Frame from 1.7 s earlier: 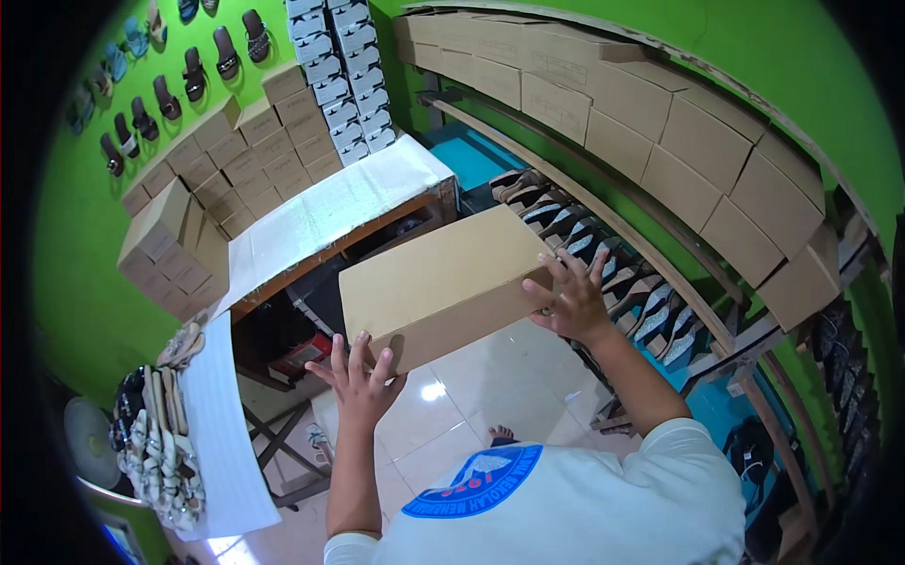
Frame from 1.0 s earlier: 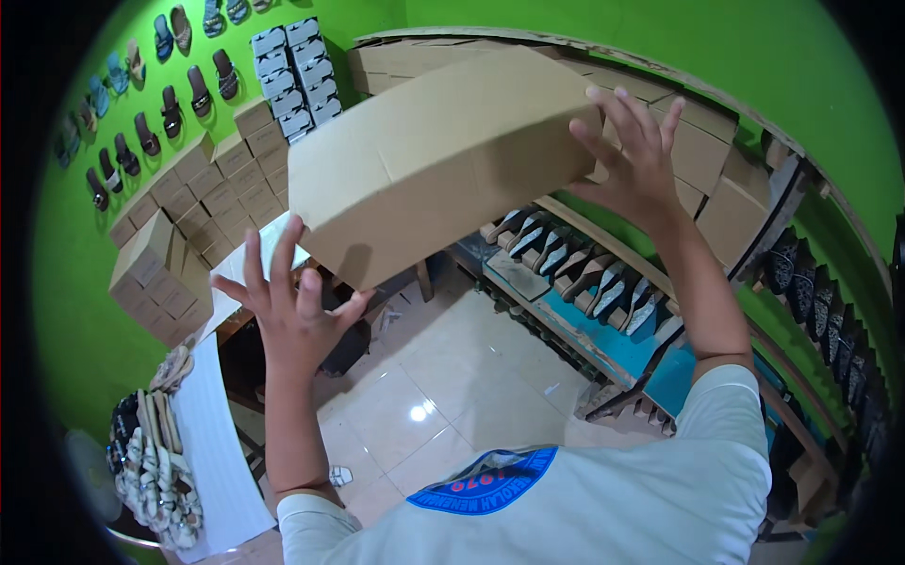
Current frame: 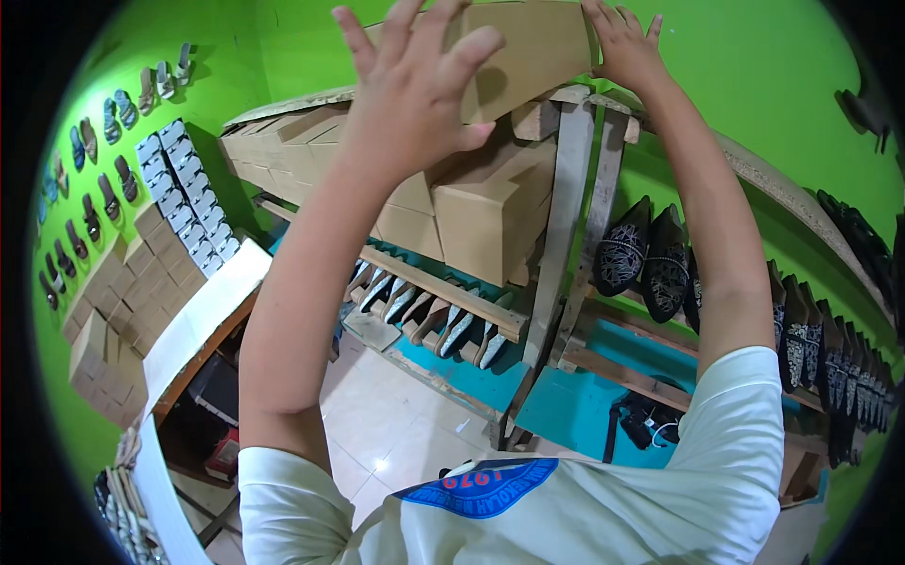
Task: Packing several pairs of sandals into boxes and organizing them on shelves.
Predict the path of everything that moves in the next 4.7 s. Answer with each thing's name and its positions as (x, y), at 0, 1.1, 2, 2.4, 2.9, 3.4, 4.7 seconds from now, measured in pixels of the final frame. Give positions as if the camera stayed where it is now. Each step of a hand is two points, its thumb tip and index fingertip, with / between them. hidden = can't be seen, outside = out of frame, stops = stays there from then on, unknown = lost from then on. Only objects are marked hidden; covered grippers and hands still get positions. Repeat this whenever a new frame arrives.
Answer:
brown cardboard shoebox: (512, 56) (526, 51) (502, 49) (501, 53) (489, 52) (489, 52) hidden
left hand: (503, 78)/(479, 39) (478, 90)/outside (428, 105)/(408, 46) (440, 97)/(409, 51) (399, 186)/(367, 128) (299, 399)/(268, 363) unknown
right hand: (592, 58)/outside (584, 45)/(586, 16) (583, 56)/(586, 11) (577, 58)/(586, 14) (471, 191)/(458, 130) (323, 384)/(293, 360) (217, 317)/(206, 302)

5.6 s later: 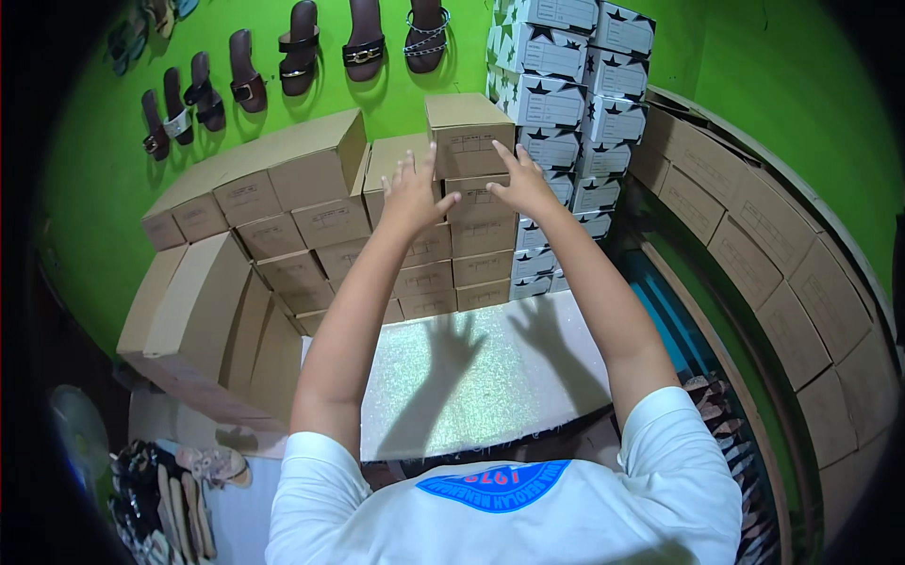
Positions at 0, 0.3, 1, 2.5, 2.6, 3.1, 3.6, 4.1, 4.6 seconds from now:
brown cardboard shoebox: (470, 136) (466, 133) (453, 166) (483, 385) (485, 381) (478, 381) (477, 374) stops
left hand: (457, 199)/(429, 144) (471, 175)/(427, 125) (426, 208)/(399, 151) (425, 401)/(403, 383) (429, 407)/(406, 391) (411, 395)/(397, 383) (433, 369)/(412, 345) (411, 383)/(400, 359) (412, 388)/(395, 363)
right hand: (488, 188)/(495, 142) (484, 173)/(494, 139) (490, 193)/(502, 153) (527, 417)/(547, 370) (535, 405)/(556, 366) (561, 350)/(551, 352) (520, 355)/(528, 328) (544, 352)/(547, 339) (539, 355)/(539, 334)

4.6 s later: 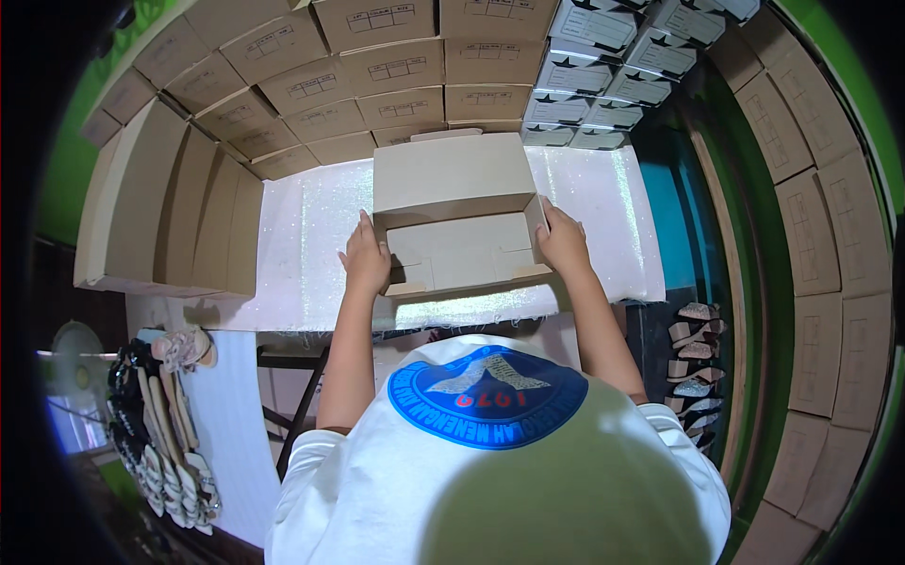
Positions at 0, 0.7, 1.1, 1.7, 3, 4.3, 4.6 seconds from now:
left hand: (381, 243)/(364, 211) (388, 247)/(374, 211) (387, 246)/(359, 215) (415, 302)/(425, 285) (421, 293)/(415, 287) (365, 381)/(347, 350) (337, 411)/(320, 385)
right hand: (541, 226)/(546, 198) (537, 234)/(535, 199) (535, 243)/(544, 209) (525, 291)/(518, 278) (511, 282)/(523, 277) (428, 387)/(425, 359) (418, 418)/(412, 395)

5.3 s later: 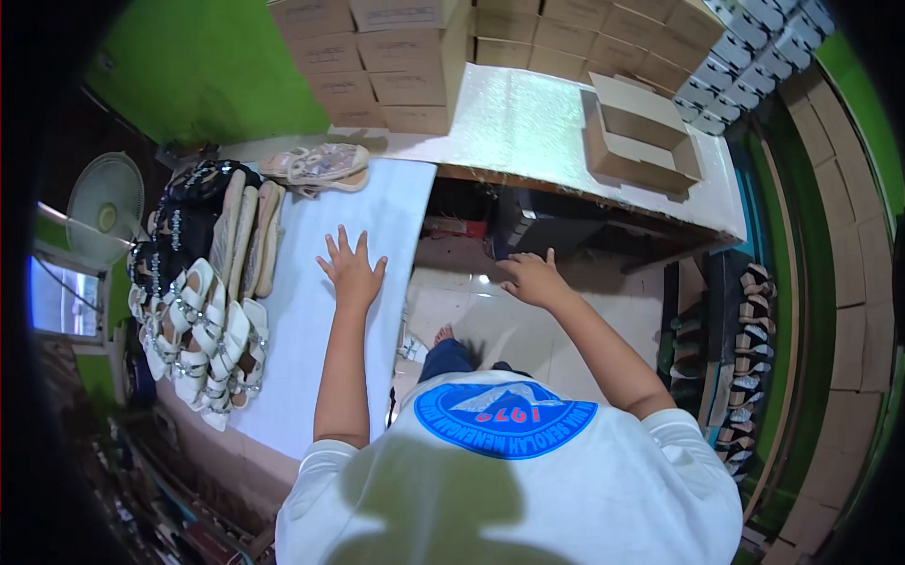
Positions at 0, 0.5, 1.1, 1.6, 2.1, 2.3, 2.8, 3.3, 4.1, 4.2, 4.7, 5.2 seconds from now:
pink sandal in plastic wrap: (317, 161) (310, 163) (316, 164) (386, 183) (569, 122) (639, 129) (653, 155) (631, 152) (621, 154) (622, 152) (633, 149) (651, 145)
pink sandal in plastic wrap: (320, 179) (320, 179) (318, 182) (370, 215) (525, 152) (592, 140) (612, 140) (631, 142) (639, 158) (639, 158) (656, 148) (661, 108)
left hand: (383, 263)/(365, 233) (309, 213)/(300, 193) (309, 204)/(312, 198) (362, 200)/(368, 194) (498, 153)/(507, 146) (550, 130)/(557, 124) unknown
right hand: (506, 288)/(502, 266) (360, 192)/(354, 154) (356, 189)/(367, 154) (436, 206)/(442, 166) (610, 174)/(622, 133) (670, 179)/(683, 147) (687, 178)/(681, 163) (659, 169)/(660, 157) (651, 168)/(651, 162) (651, 167)/(650, 162) (661, 156)/(657, 152) (687, 146)/(687, 139)

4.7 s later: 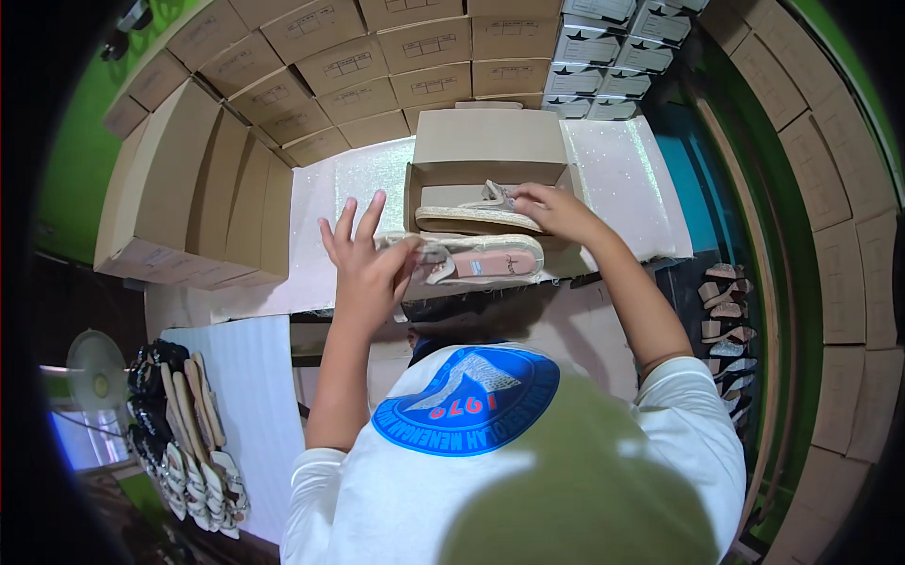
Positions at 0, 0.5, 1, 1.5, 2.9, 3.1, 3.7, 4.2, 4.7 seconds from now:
brown cardboard shoebox: (491, 184) (491, 184) (491, 184) (491, 184) (489, 190) (490, 189) (459, 211) (458, 212) (447, 211)
pink sandal in plastic wrap: (461, 258) (487, 158) (485, 188) (473, 191) (460, 219) stops
left hand: (411, 258)/(414, 249) (438, 178)/(420, 136) (446, 212)/(436, 180) (458, 221)/(451, 204) (449, 251)/(414, 189) (446, 234)/(414, 192) (411, 264)/(379, 228) (377, 177)/(382, 190) (346, 176)/(344, 169)
right hand: (519, 215)/(520, 202) (551, 190)/(554, 174) (536, 198)/(540, 187) (503, 211)/(509, 195) (550, 243)/(566, 191) (551, 228)/(565, 190) (527, 241)/(536, 206) (496, 134)/(509, 108) (489, 138)/(489, 133)

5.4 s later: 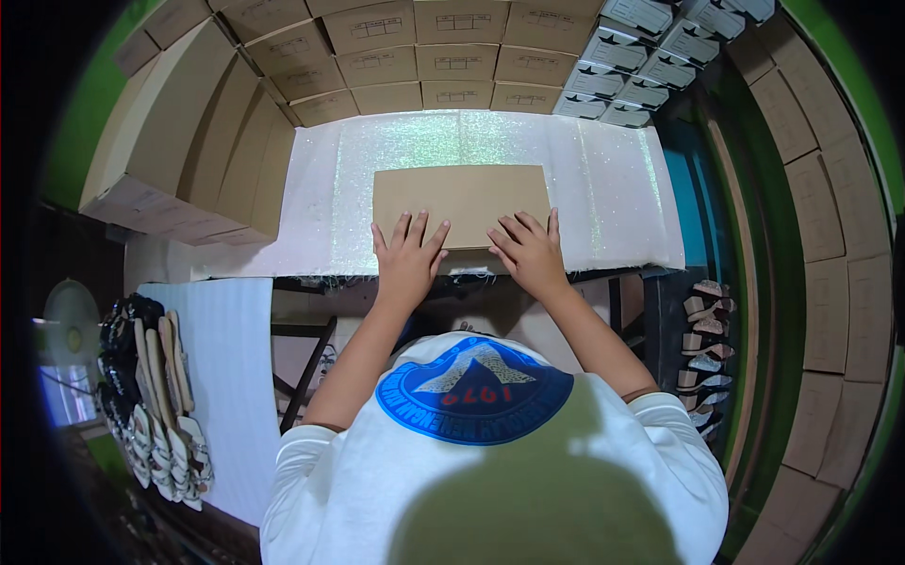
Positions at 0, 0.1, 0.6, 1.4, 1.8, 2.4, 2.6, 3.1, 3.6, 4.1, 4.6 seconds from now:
brown cardboard shoebox: (462, 212) (464, 209) (461, 211) (463, 210) (456, 249) (439, 334) (467, 364) (620, 465) hidden hidden hidden
left hand: (443, 254)/(447, 221) (443, 250)/(448, 218) (431, 253)/(424, 218) (405, 255)/(394, 216) (394, 291)/(384, 254) (366, 361)/(361, 329) (391, 381)/(390, 352) (532, 466)/(564, 460) unknown
right hand: (496, 250)/(492, 232) (497, 247)/(493, 228) (507, 249)/(509, 220) (521, 251)/(536, 210) (517, 292)/(531, 255) (501, 385)/(520, 355) (521, 415)/(543, 389) (624, 501)/(657, 489) unknown

